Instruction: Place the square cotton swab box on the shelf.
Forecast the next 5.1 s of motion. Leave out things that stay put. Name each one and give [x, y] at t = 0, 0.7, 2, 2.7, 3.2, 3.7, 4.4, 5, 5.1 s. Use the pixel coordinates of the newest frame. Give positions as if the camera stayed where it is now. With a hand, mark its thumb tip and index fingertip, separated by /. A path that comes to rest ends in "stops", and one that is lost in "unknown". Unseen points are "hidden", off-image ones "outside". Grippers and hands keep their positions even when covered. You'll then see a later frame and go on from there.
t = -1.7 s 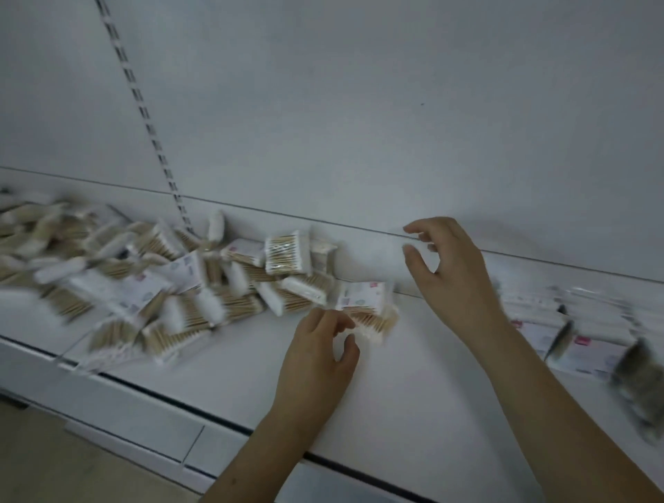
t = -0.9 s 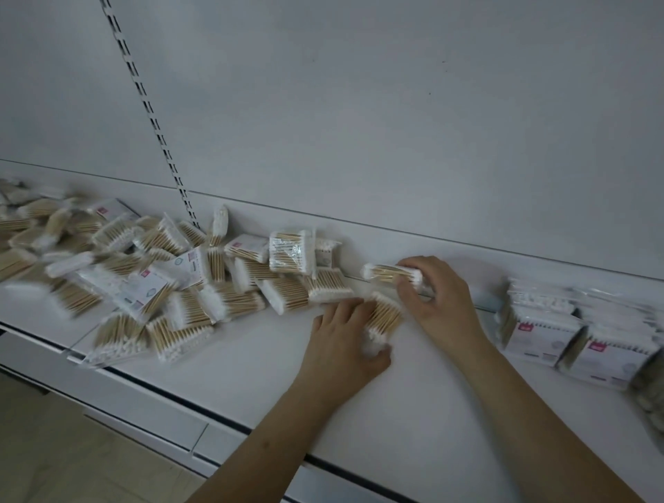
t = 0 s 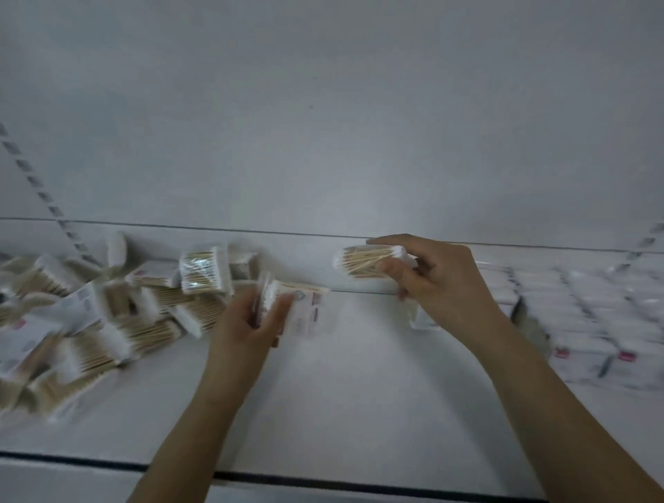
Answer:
square cotton swab pack: [368, 260] [534, 307] [499, 330] hidden hidden hidden hidden hidden hidden
square cotton swab pack: [294, 309] [467, 309] [445, 316] [445, 316] [445, 316] [445, 316] [445, 316] hidden hidden
square cotton swab pack: [205, 271] [205, 271] [205, 271] [205, 271] [207, 275] [210, 263] [309, 290] [509, 325] [503, 336]
square cotton swab pack: [242, 301] [242, 301] [242, 301] [242, 301] [232, 320] [218, 326] [260, 301] [444, 323] [444, 332]
left hand: [289, 295]/[280, 314] [460, 307]/[456, 288] [379, 296]/[370, 271] [195, 347]/[183, 302] [201, 334]/[194, 319] [170, 326]/[170, 345] [271, 311]/[258, 297] [447, 322]/[449, 298] [446, 328]/[446, 306]
right hand: [377, 256]/[369, 247] [527, 304]/[522, 267] [460, 242]/[457, 219] [226, 274]/[204, 247] [234, 275]/[211, 263] [230, 280]/[216, 259] [328, 286]/[332, 277] [520, 315]/[520, 298] [511, 323]/[515, 308]

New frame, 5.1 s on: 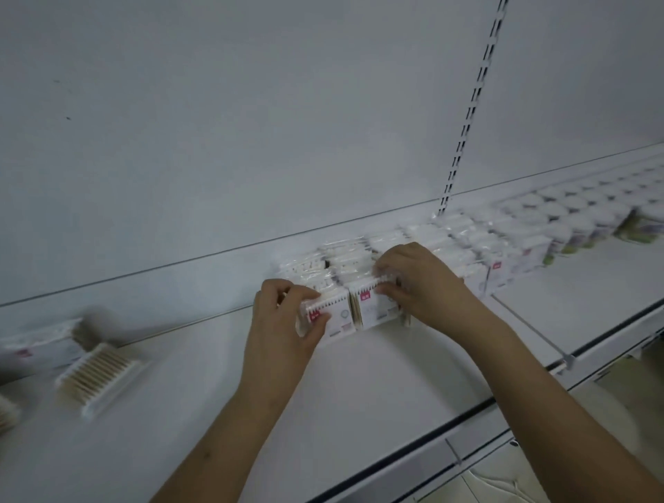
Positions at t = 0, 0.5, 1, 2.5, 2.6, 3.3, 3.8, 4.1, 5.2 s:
square cotton swab pack: [99, 379] [99, 379] [99, 379] [50, 374] [53, 353] [373, 213] [386, 309] [389, 317] hidden
square cotton swab pack: outside outside outside outside [6, 466] [298, 331] [333, 329] [335, 328] hidden
left hand: [324, 315]/[317, 294] [316, 323]/[317, 295] [233, 345]/[235, 323] outside outside [287, 340]/[278, 314] [331, 327]/[321, 307] [329, 328]/[318, 308] outside
right hand: [376, 288]/[375, 274] [380, 296]/[379, 278] [286, 241]/[279, 225] [63, 343]/[28, 353] [64, 317]/[34, 338] [372, 228]/[388, 219] [385, 308]/[379, 282] [388, 316]/[387, 293] outside

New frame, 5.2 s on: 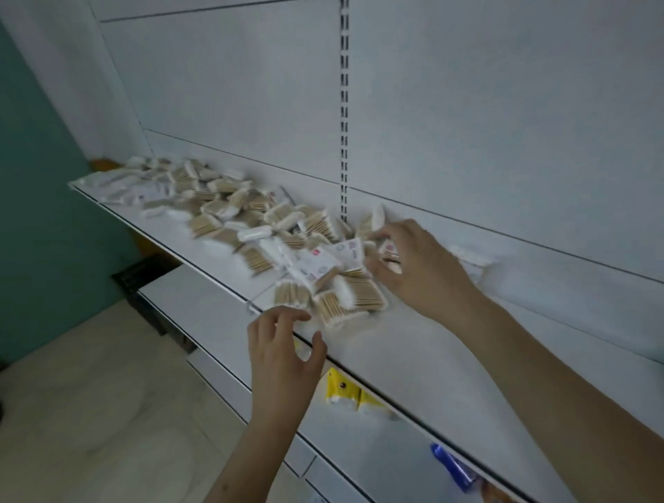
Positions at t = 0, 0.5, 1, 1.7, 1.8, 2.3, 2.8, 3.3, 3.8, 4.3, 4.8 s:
square cotton swab pack: [360, 292] [352, 285] [394, 263] outside outside outside outside [662, 348] stops
square cotton swab pack: [292, 296] [302, 298] [281, 272] [539, 311] [575, 308] [608, 297] [610, 313] stops
square cotton swab pack: [411, 279] [411, 279] [411, 279] [411, 279] [411, 279] [411, 279] [411, 279] [411, 279] [406, 277] [424, 267] [433, 259]
square cotton swab pack: [338, 310] [338, 310] [338, 310] [338, 310] [338, 310] [338, 310] [338, 310] [338, 310] [367, 308] [375, 310] [369, 292]
left hand: [317, 335]/[309, 319] [311, 315]/[311, 283] [288, 266]/[279, 284] [528, 316]/[540, 298] [561, 311]/[572, 293] [590, 289]/[593, 274] [584, 311]/[574, 308] [560, 308]/[542, 275] [388, 315]/[374, 287] [385, 311]/[382, 292] [368, 301]/[370, 285]
right hand: [364, 259]/[377, 236] [340, 298]/[351, 278] [379, 267]/[385, 256] outside outside outside outside outside [400, 279]/[423, 264] [428, 281]/[434, 258] [440, 256]/[444, 247]

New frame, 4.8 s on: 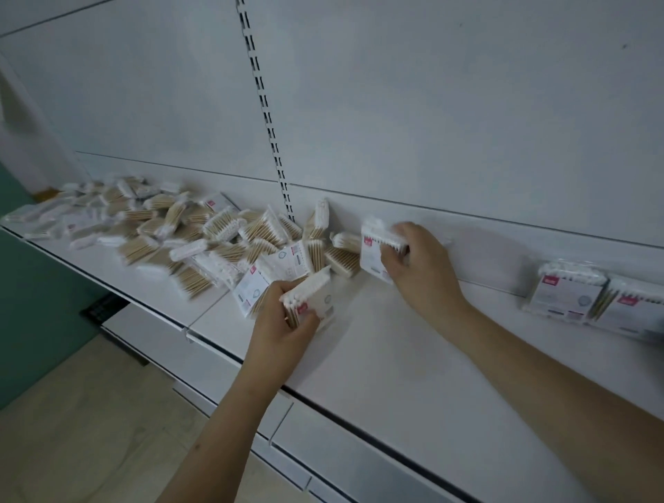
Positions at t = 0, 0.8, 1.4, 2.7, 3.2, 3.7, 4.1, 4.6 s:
square cotton swab pack: [382, 250] [649, 300] [640, 319] [642, 322] [642, 322] [642, 322] hidden hidden
square cotton swab pack: [310, 299] [553, 303] [567, 301] [562, 302] [562, 302] [562, 302] hidden hidden
square cotton swab pack: [419, 250] [419, 250] [419, 250] [424, 254] [447, 233] [627, 272] [640, 325] [635, 334]
square cotton swab pack: [348, 243] [348, 243] [348, 243] [376, 265] [394, 274] [497, 308] [546, 315] [555, 314]
left hand: [312, 308]/[309, 291] [533, 288]/[548, 271] [537, 311]/[535, 274] [379, 284]/[366, 257] [390, 268]/[385, 235] [485, 302]/[501, 279] [537, 314]/[543, 287] [544, 316]/[538, 265]
right hand: [384, 246]/[388, 235] [660, 285]/[653, 267] outside/[655, 294] [439, 268]/[440, 249] [454, 236]/[459, 221] [654, 262]/[662, 238] outside [663, 308]/outside

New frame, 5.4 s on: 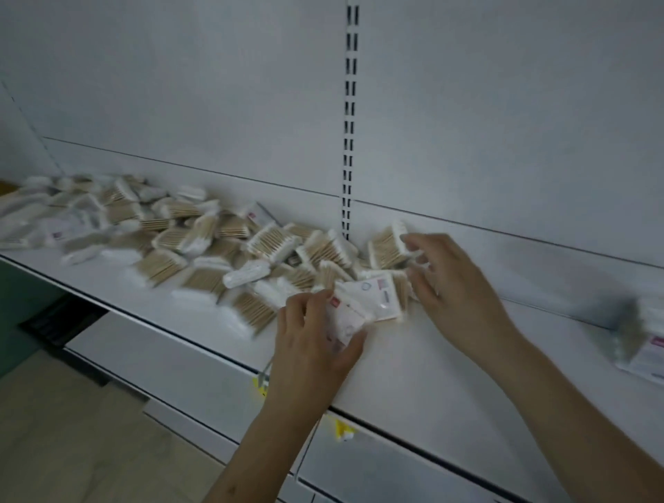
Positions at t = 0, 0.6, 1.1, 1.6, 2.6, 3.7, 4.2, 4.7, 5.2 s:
square cotton swab pack: [378, 298] [391, 328] [456, 327] outside outside hidden hidden hidden hidden
square cotton swab pack: [344, 317] [337, 322] [337, 322] [560, 371] outside hidden hidden outside outside
square cotton swab pack: hidden [382, 291] [382, 291] [382, 291] [382, 291] [378, 293] [387, 297] [393, 279] [642, 320]
square cotton swab pack: hidden [335, 283] [335, 283] [335, 283] [335, 283] [335, 283] [332, 287] [331, 291] [457, 310]
left hand: [360, 329]/[332, 296] [351, 337]/[324, 304] [334, 329]/[335, 307] [559, 385]/[556, 351] [655, 380]/[644, 337] [343, 326]/[331, 283] [343, 319]/[334, 296] [339, 314]/[336, 291] [465, 323]/[468, 300]
right hand: [411, 272]/[403, 241] [395, 332]/[395, 306] [454, 332]/[490, 308] outside outside [367, 312]/[375, 280] [370, 327]/[394, 278] [401, 276]/[398, 236] [653, 360]/[658, 307]

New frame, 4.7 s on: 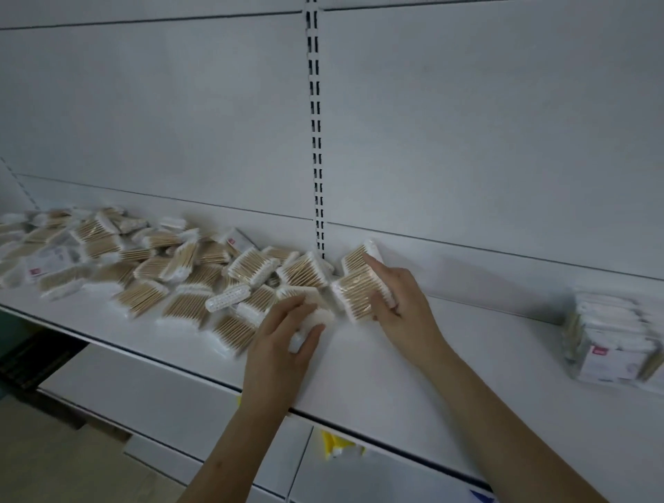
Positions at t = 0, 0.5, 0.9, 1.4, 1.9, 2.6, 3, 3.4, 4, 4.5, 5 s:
square cotton swab pack: [362, 292] [560, 313] outside outside outside hidden hidden hidden outside outside hidden
square cotton swab pack: [308, 308] [418, 316] [593, 365] [623, 367] [634, 373] hidden hidden hidden [635, 365] stops
square cotton swab pack: [360, 257] [360, 257] [360, 257] [360, 257] [360, 257] [362, 265] [349, 267] [348, 274] [455, 255] outside outside
square cotton swab pack: hidden [287, 311] [287, 311] [287, 311] [287, 311] [301, 314] [287, 308] [284, 305] [374, 295] [543, 339] [628, 405]
left hand: [317, 329]/[313, 308] [426, 328]/[427, 307] [595, 368]/[603, 348] [615, 371]/[612, 338] [622, 365]/[594, 316] [317, 327]/[304, 302] [297, 347]/[288, 313] [297, 329]/[288, 301] [382, 305]/[387, 285] [565, 349]/[553, 336] [638, 409]/[634, 378]
right hand: [370, 290]/[365, 254] [579, 347]/[577, 301] outside outside outside [368, 261]/[371, 230] [341, 292]/[347, 260] [337, 291]/[352, 254] [464, 248]/[460, 248] outside outside

